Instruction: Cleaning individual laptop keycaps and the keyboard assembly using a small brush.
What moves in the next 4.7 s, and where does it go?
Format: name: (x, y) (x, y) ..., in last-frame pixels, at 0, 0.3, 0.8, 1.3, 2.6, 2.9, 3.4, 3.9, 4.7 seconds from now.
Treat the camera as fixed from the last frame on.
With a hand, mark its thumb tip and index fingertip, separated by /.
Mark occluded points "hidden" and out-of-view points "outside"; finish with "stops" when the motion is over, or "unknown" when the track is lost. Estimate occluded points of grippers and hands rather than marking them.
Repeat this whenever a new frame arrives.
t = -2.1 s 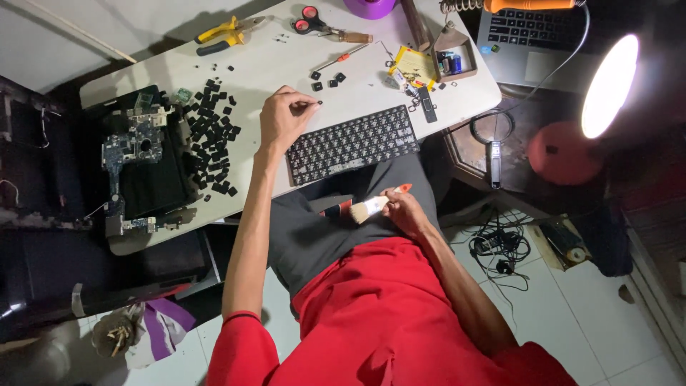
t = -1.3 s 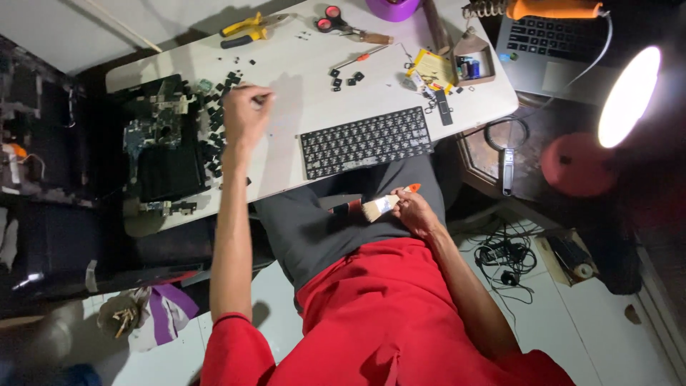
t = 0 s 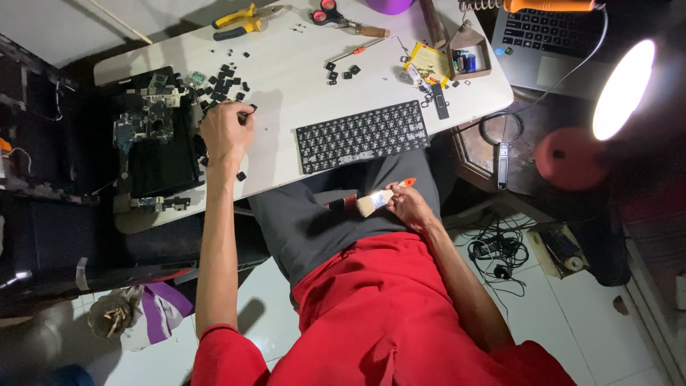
wooden paintbrush with orange tip: (385, 197) (385, 197) (388, 184) (400, 173) (419, 186) (411, 190) (407, 186) (410, 190) (406, 180)
small black keycap: (242, 118) (242, 115) (306, 135) (368, 167) (368, 171) (365, 169) hidden hidden hidden
left hand: (250, 118)/(253, 113) (245, 114)/(247, 106) (305, 136)/(304, 127) (367, 169)/(367, 163) (365, 173)/(368, 164) (362, 171)/(365, 162) stops
right hand: (395, 185)/(387, 185) (394, 185)/(387, 185) (382, 173)/(378, 184) (370, 176)/(375, 171) (421, 168)/(410, 178) (406, 174)/(403, 196) (398, 169)/(393, 176) (408, 172)/(397, 180) (401, 163)/(392, 179)

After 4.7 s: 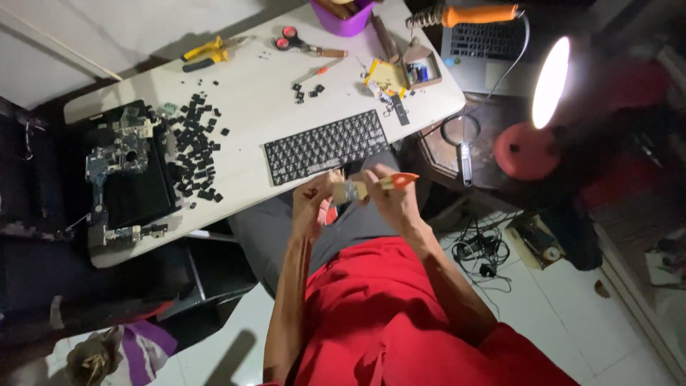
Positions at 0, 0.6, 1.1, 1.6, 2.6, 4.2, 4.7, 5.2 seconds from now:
wooden paintbrush with orange tip: (371, 187) (373, 187) (368, 193) (379, 196) (383, 203) hidden hidden (424, 239)
small black keycap: hidden (330, 178) (326, 178) (315, 167) (284, 102) (278, 95) stops
left hand: (332, 182)/(333, 176) (327, 180)/(330, 172) (323, 178)/(327, 171) (319, 172)/(312, 155) (281, 108)/(288, 92) unknown
right hand: (364, 172)/(358, 187) (368, 168)/(363, 185) (358, 178)/(364, 200) (386, 174)/(367, 190) (390, 184)/(373, 194) unknown

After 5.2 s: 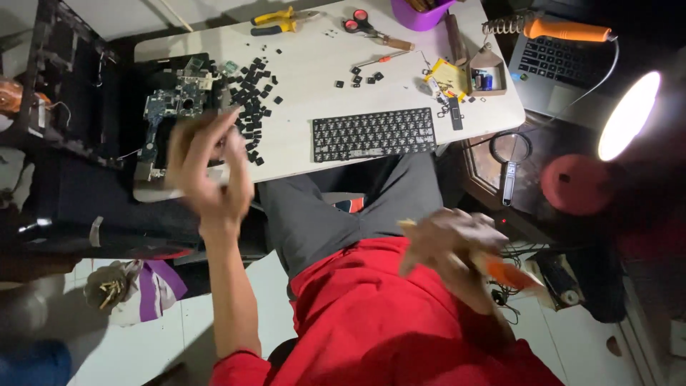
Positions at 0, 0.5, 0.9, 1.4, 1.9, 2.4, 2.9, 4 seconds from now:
wooden paintbrush with orange tip: (472, 255) (410, 224) (400, 221) (380, 216) (415, 186) (411, 190) (407, 196) (414, 186)
small black keycap: (278, 100) (278, 100) (282, 99) (284, 98) (392, 157) (397, 171) (396, 174) (382, 172)
left hand: (232, 133)/(233, 116) (280, 108)/(276, 102) (282, 103)/(284, 100) (283, 104)/(285, 96) (375, 167)/(379, 154) (382, 184)/(383, 167) (384, 185)/(384, 172) (368, 179)/(371, 172)
right hand: (442, 260)/(420, 267) (369, 219)/(373, 239) (368, 216)/(369, 236) (352, 213)/(358, 232) (395, 169)/(387, 173) (387, 176)/(386, 176) (388, 176)/(387, 181) (404, 169)/(403, 188)

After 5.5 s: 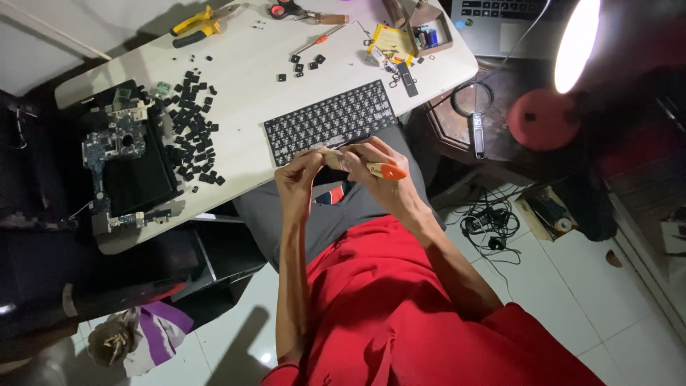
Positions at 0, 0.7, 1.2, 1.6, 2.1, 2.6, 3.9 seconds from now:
wooden paintbrush with orange tip: (362, 166) (368, 154) (371, 161) (364, 157) (362, 160) (361, 159) (370, 143)
small black keycap: (323, 157) hidden hidden hidden hidden hidden (265, 87)
left hand: (320, 158)/(325, 158) (331, 165)/(326, 152) (328, 152)/(328, 147) (320, 146)/(319, 138) (324, 148)/(324, 139) (321, 149)/(322, 141) (267, 95)/(263, 66)
right hand: (345, 157)/(343, 155) (344, 159)/(347, 143) (352, 155)/(348, 144) (349, 156)/(345, 148) (346, 157)/(343, 149) (346, 158)/(343, 149) (354, 142)/(349, 134)

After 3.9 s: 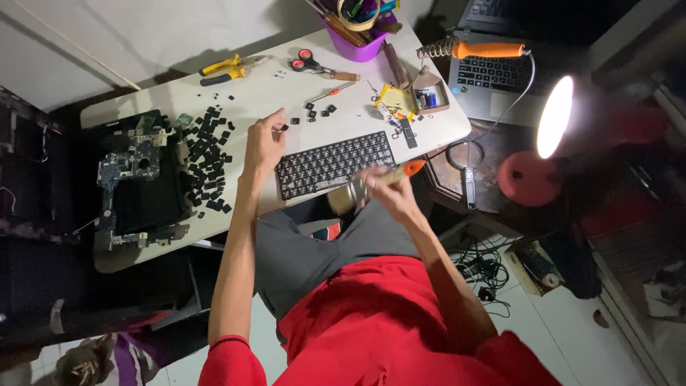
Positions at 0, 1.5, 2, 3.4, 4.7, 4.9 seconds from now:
wooden paintbrush with orange tip: (375, 184) (369, 109) (370, 106) (363, 113) (391, 166) (392, 175)
black laptop keyboard without keycaps: (334, 165) (322, 165) stops
small black keycap: hidden (225, 129) (300, 136) (314, 142) (349, 160) (352, 153)
left hand: (283, 135)/(283, 110) (233, 128)/(228, 126) (294, 131)/(296, 134) (317, 144)/(311, 125) (347, 152)/(348, 151) (348, 150)/(351, 152)
right hand: (360, 183)/(356, 175) (359, 100)/(354, 95) (361, 98)/(354, 94) (352, 109)/(346, 104) (375, 159)/(373, 147) (376, 166)/(373, 158)

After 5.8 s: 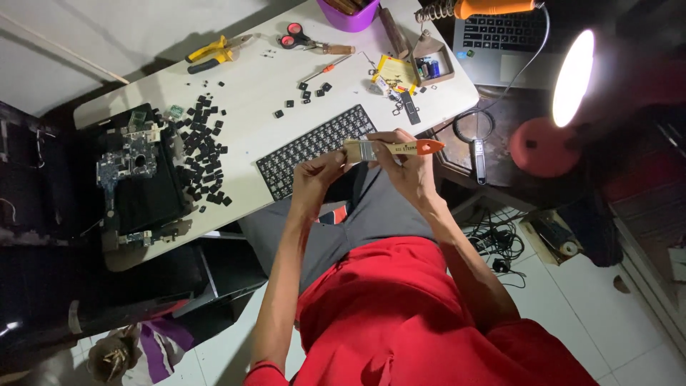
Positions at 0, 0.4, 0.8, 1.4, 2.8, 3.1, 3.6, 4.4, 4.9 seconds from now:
wooden paintbrush with orange tip: (391, 149) (389, 149) (385, 152) (382, 154) (381, 162) (386, 164) (389, 168) (385, 170) (382, 162)
small black keycap: (344, 153) (346, 156) (344, 159) (335, 154) (287, 111) (296, 101) (292, 108) stops
small black keycap: hidden hidden hidden hidden hidden hidden hidden (217, 116) (306, 138)
left hand: (344, 157)/(345, 156) (348, 159)/(344, 152) (349, 163)/(343, 154) (337, 152)/(334, 144) (294, 113)/(296, 102) (292, 110)/(300, 94) (217, 111)/(224, 119) (223, 113)/(224, 114) (299, 139)/(302, 138)
right hand: (375, 145)/(366, 139) (371, 146)/(364, 139) (371, 150)/(363, 141) (368, 152)/(359, 144) (361, 161)/(354, 153) (368, 163)/(361, 158) (370, 167)/(364, 160) (368, 171)/(361, 167) (359, 159)/(352, 154)

